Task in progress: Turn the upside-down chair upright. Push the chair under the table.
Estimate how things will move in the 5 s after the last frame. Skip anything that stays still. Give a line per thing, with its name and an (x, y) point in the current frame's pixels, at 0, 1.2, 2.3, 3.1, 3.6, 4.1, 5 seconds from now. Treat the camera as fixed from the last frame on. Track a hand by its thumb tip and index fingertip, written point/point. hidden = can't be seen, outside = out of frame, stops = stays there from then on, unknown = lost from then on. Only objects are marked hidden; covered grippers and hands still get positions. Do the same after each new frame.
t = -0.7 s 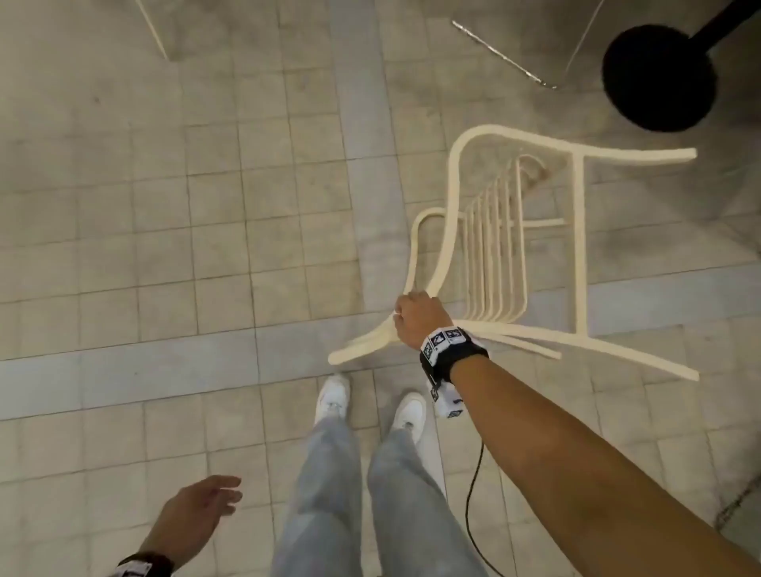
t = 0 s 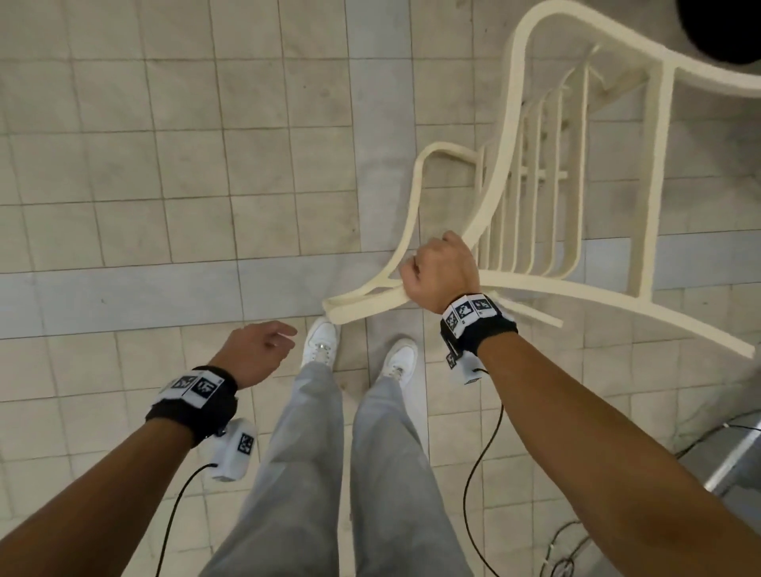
cream slatted chair: (535, 208) (672, 431) (736, 465) outside outside outside outside
left hand: (285, 346)/(299, 336) (417, 389)/(422, 361) (567, 461)/(558, 442) (600, 505)/(620, 454) (398, 438)/(391, 410) (432, 331)/(425, 329) (623, 212)/(619, 219)
right hand: (414, 259)/(430, 283) outside/(598, 567) outside (701, 560)/(681, 528) outside/(751, 434) outside outside

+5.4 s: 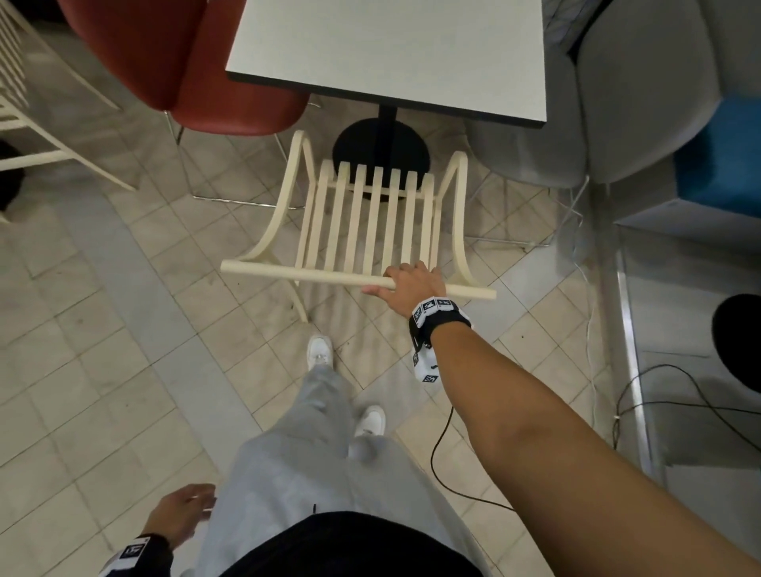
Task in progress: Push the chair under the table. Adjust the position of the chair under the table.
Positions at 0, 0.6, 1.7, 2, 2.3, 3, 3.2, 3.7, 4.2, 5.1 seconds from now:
cream slatted chair: (370, 231) (362, 176) (385, 135) (385, 137) (379, 137) (373, 149) (375, 149) (377, 149) (377, 147) (379, 135)
left hand: (208, 501)/(215, 500) (211, 290)/(219, 284) (332, 179)/(317, 178) (336, 181)/(319, 181) (331, 181)/(313, 184) (326, 192)/(310, 193) (333, 197)/(316, 199) (330, 198)/(316, 199) (330, 194)/(316, 195) (334, 173)/(316, 180)
right hand: (363, 287)/(391, 281) (368, 224)/(403, 225) (421, 185)/(437, 196) (426, 190)/(439, 195) (419, 194)/(431, 195) (416, 208)/(427, 208) (424, 210)/(434, 209) (423, 211)/(435, 209) (422, 207)/(435, 206) (421, 190)/(432, 190)

